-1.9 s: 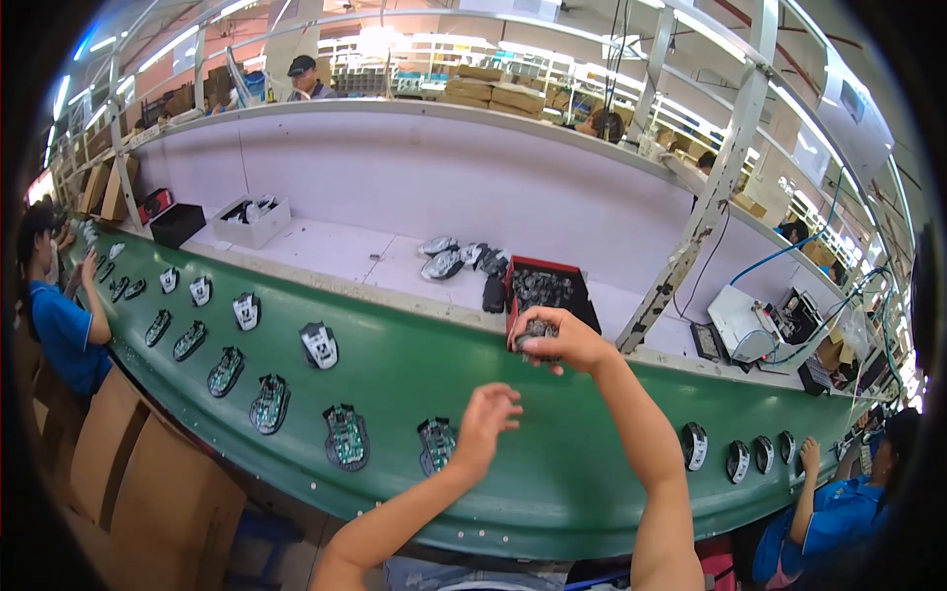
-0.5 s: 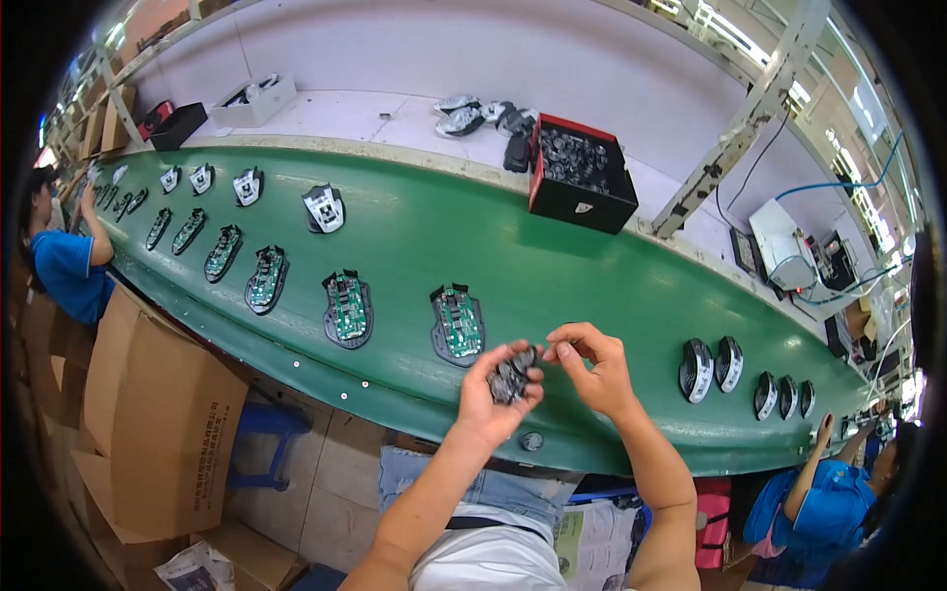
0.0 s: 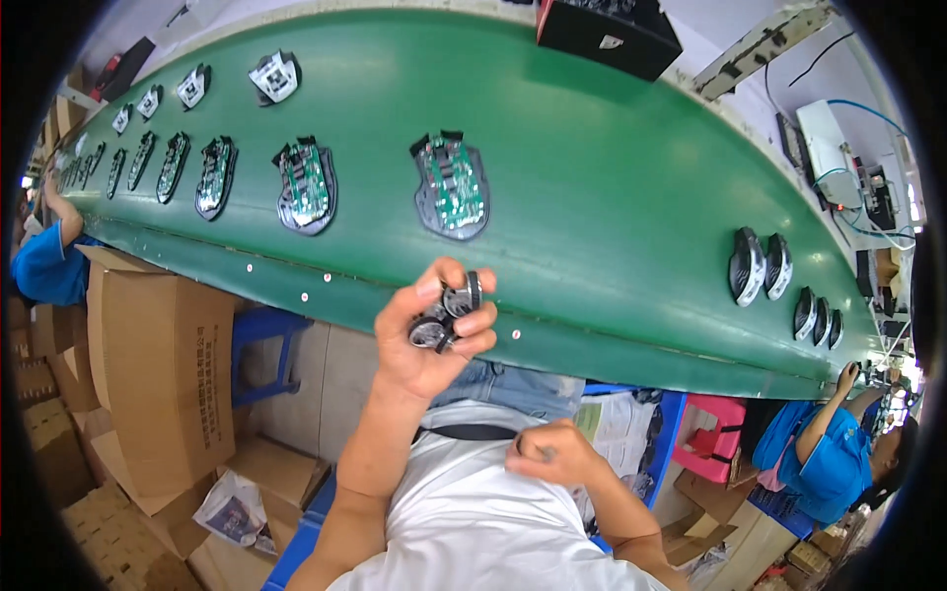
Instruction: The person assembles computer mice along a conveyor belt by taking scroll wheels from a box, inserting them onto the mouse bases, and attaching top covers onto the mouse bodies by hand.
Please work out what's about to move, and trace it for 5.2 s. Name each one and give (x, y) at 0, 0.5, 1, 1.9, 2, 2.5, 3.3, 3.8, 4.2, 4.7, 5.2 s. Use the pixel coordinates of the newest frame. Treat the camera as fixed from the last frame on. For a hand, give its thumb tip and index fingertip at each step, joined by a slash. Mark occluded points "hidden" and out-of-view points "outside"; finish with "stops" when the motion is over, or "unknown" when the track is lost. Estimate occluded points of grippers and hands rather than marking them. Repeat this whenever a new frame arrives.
bunch of scroll wheels: (447, 312) (415, 343) (385, 367) (509, 239) (517, 227) (463, 168) (423, 122) (419, 113) (412, 102) stops
black scroll wheel: (529, 366) (512, 375) (500, 382) (609, 199) (606, 178) (584, 181) (576, 185) (557, 187) (445, 152) stops
left hand: (420, 286)/(450, 279) (384, 315)/(418, 309) (356, 339)/(388, 333) (534, 206)/(553, 216) (544, 194)/(556, 206) (474, 137)/(496, 142) (424, 88)/(445, 91) (419, 78)/(437, 81) (411, 68)/(427, 72) stops
right hand: (510, 461)/(542, 458) (502, 354)/(509, 326) (492, 384)/(494, 365) (536, 252)/(569, 218) (537, 235)/(568, 198) (574, 191)/(585, 183) (574, 196)/(577, 174) (554, 194)/(561, 176) (461, 163)/(456, 142) (458, 159)/(465, 140) (476, 172)/(463, 147)

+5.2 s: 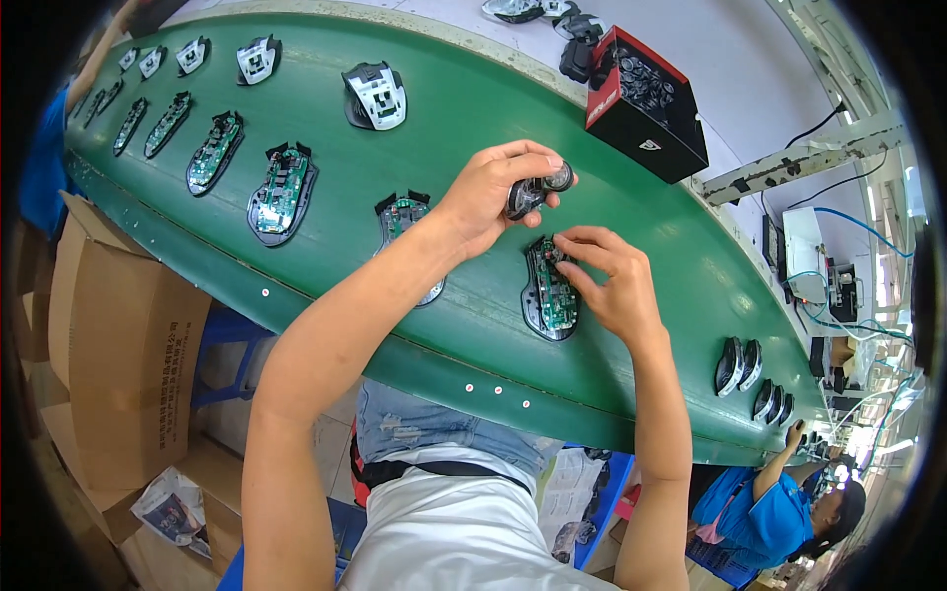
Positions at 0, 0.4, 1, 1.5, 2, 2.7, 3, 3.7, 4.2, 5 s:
bunch of scroll wheels: (537, 189) (533, 189) (534, 189) (534, 192) (333, 64) (431, 99) (425, 107) (426, 112) (442, 114) (471, 172)
black and silver mouse top cover: (374, 96) (374, 96) (374, 96) (374, 96) (392, 122) (636, 275) (626, 285) (557, 268) (550, 273) (662, 324)
left hand: (555, 158)/(560, 166) (551, 156)/(555, 163) (550, 156)/(556, 162) (546, 153)/(552, 161) (313, 35)/(344, 26) (419, 61)/(438, 61) (420, 72)/(450, 71) (422, 73)/(446, 75) (440, 74)/(457, 77) (490, 135)/(507, 152)
right hand: (566, 265)/(563, 241) (565, 269)/(555, 247) (557, 267)/(558, 239) (547, 236)/(543, 218) (366, 101)/(377, 58) (624, 270)/(636, 224) (607, 290)/(625, 242) (537, 273)/(563, 240) (555, 272)/(560, 244) (493, 174)/(508, 132)

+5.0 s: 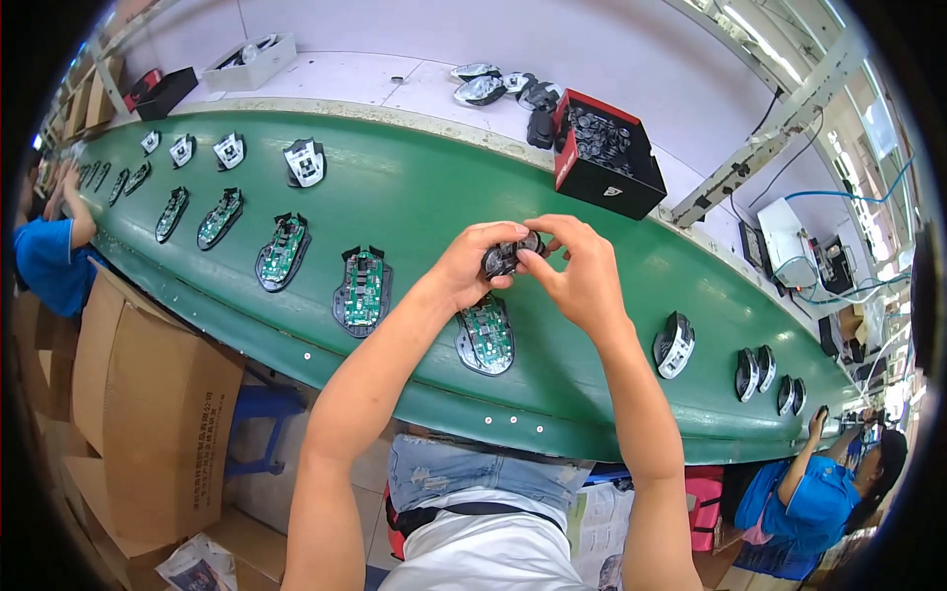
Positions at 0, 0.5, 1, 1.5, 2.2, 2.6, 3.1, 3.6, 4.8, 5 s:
bunch of scroll wheels: (509, 256) (471, 216) (464, 210) (467, 210) (466, 210) (451, 195) (523, 272) hidden (441, 204) (443, 203)
black scroll wheel: hidden (502, 298) (478, 300) (480, 302) (487, 300) (487, 300) hidden hidden hidden hidden
black and silver mouse top cover: (305, 163) (305, 163) (305, 163) (305, 163) (305, 163) (305, 163) (305, 163) (315, 167) (501, 317) (500, 316)
left hand: (519, 225)/(532, 236) (470, 186)/(491, 192) (458, 176)/(476, 183) (465, 178)/(484, 183) (464, 179)/(483, 185) (452, 168)/(471, 174) (531, 229)/(545, 245) (501, 211)/(520, 211) (441, 174)/(456, 174) (440, 173)/(455, 172)
right hand: (527, 256)/(533, 222) (502, 312)/(504, 281) (486, 313)/(478, 286) (490, 310)/(482, 287) (554, 245)/(546, 217) (576, 151)/(587, 131) (349, 136)/(360, 112) (312, 152)/(306, 146) (499, 325)/(522, 279) (493, 328)/(514, 283)

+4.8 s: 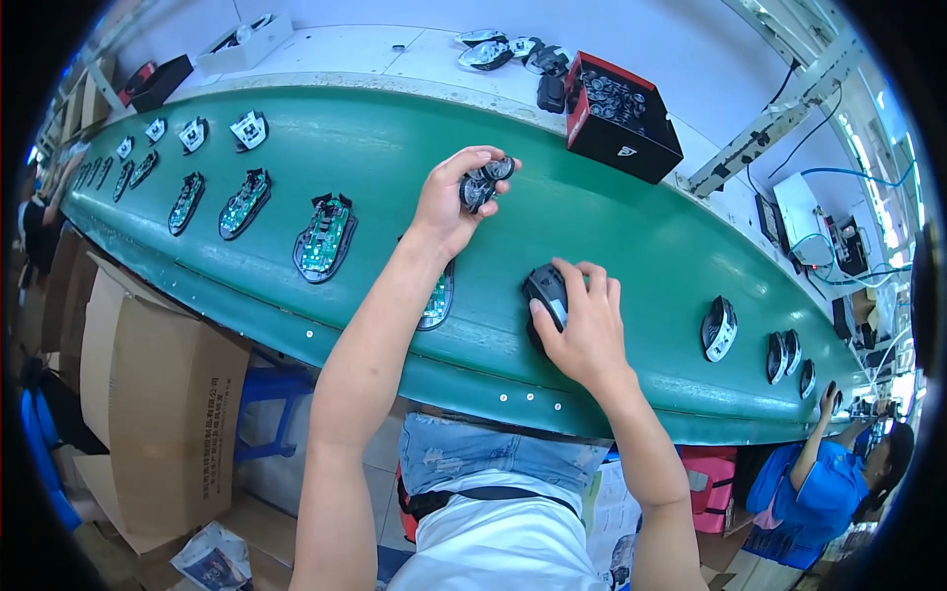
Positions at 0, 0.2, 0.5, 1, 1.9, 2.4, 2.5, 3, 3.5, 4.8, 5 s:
bunch of scroll wheels: (484, 183) (487, 182) (489, 174) (497, 185) (530, 214) (517, 211) (502, 197) (404, 150) (414, 153) stops
black scroll wheel: hidden hidden hidden hidden hidden (581, 196) (573, 204) (503, 250) (504, 261) (507, 255) (484, 254)
black and silver mouse top cover: (547, 300) (546, 299) (537, 306) (559, 307) (676, 328) stops
left hand: (484, 152)/(499, 152) (484, 151)/(498, 150) (485, 142)/(505, 144) (497, 155)/(513, 159) (533, 182)/(546, 190) (522, 171)/(536, 185) (505, 158)/(519, 168) (393, 115)/(409, 115) (405, 116)/(421, 117) (407, 113)/(427, 116) (409, 108)/(423, 113)
right hand: (541, 307)/(564, 260) (535, 309)/(557, 265) (544, 278)/(555, 242) (563, 309)/(554, 273) (542, 214)/(544, 187) (572, 205)/(574, 177) (574, 209)/(571, 183) (501, 266)/(495, 231) (494, 274)/(500, 248) (487, 266)/(495, 244) (469, 270)/(476, 237)

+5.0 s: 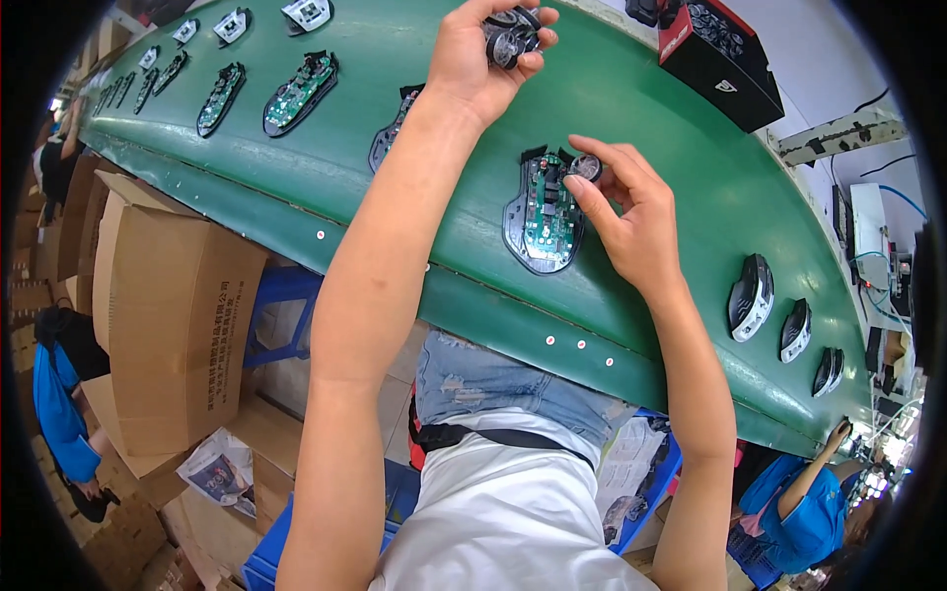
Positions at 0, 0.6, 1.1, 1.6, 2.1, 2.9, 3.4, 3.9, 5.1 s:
bunch of scroll wheels: (511, 37) (524, 42) (523, 42) (523, 43) (509, 54) (512, 64) (517, 66) (531, 74) (540, 78)
black scroll wheel: (584, 168) (560, 172) (586, 191) (621, 211) (629, 182) (619, 182) (586, 206) (586, 205) (589, 213)
right hand: (566, 183)/(577, 148) (564, 180)/(575, 151) (576, 200)/(580, 151) (623, 224)/(618, 198) (615, 190)/(601, 162) (606, 205)/(610, 169) (585, 228)/(584, 196) (587, 225)/(580, 195) (579, 216)/(574, 187)

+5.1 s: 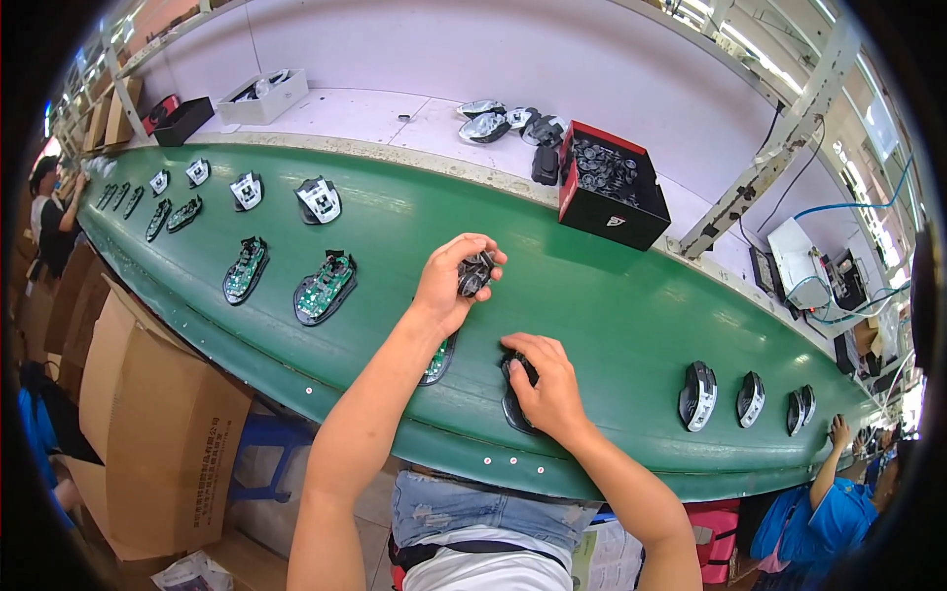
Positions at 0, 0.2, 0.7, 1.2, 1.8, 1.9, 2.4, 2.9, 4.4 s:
bunch of scroll wheels: (471, 268) (472, 268) (430, 242) (435, 243) (441, 243) (429, 241) (431, 251) (437, 243) (460, 238)
black and silver mouse top cover: (317, 199) (317, 199) (317, 199) (329, 203) (370, 188) (479, 242) (549, 382) (544, 372) (562, 414)
right hand: (513, 366)/(507, 345) (522, 359)/(516, 339) (492, 280)/(486, 250) (315, 209)/(328, 171) (383, 199)/(366, 150) (486, 259)/(463, 194) (532, 400)/(543, 354) (553, 361)/(568, 324) (547, 362)/(539, 326)

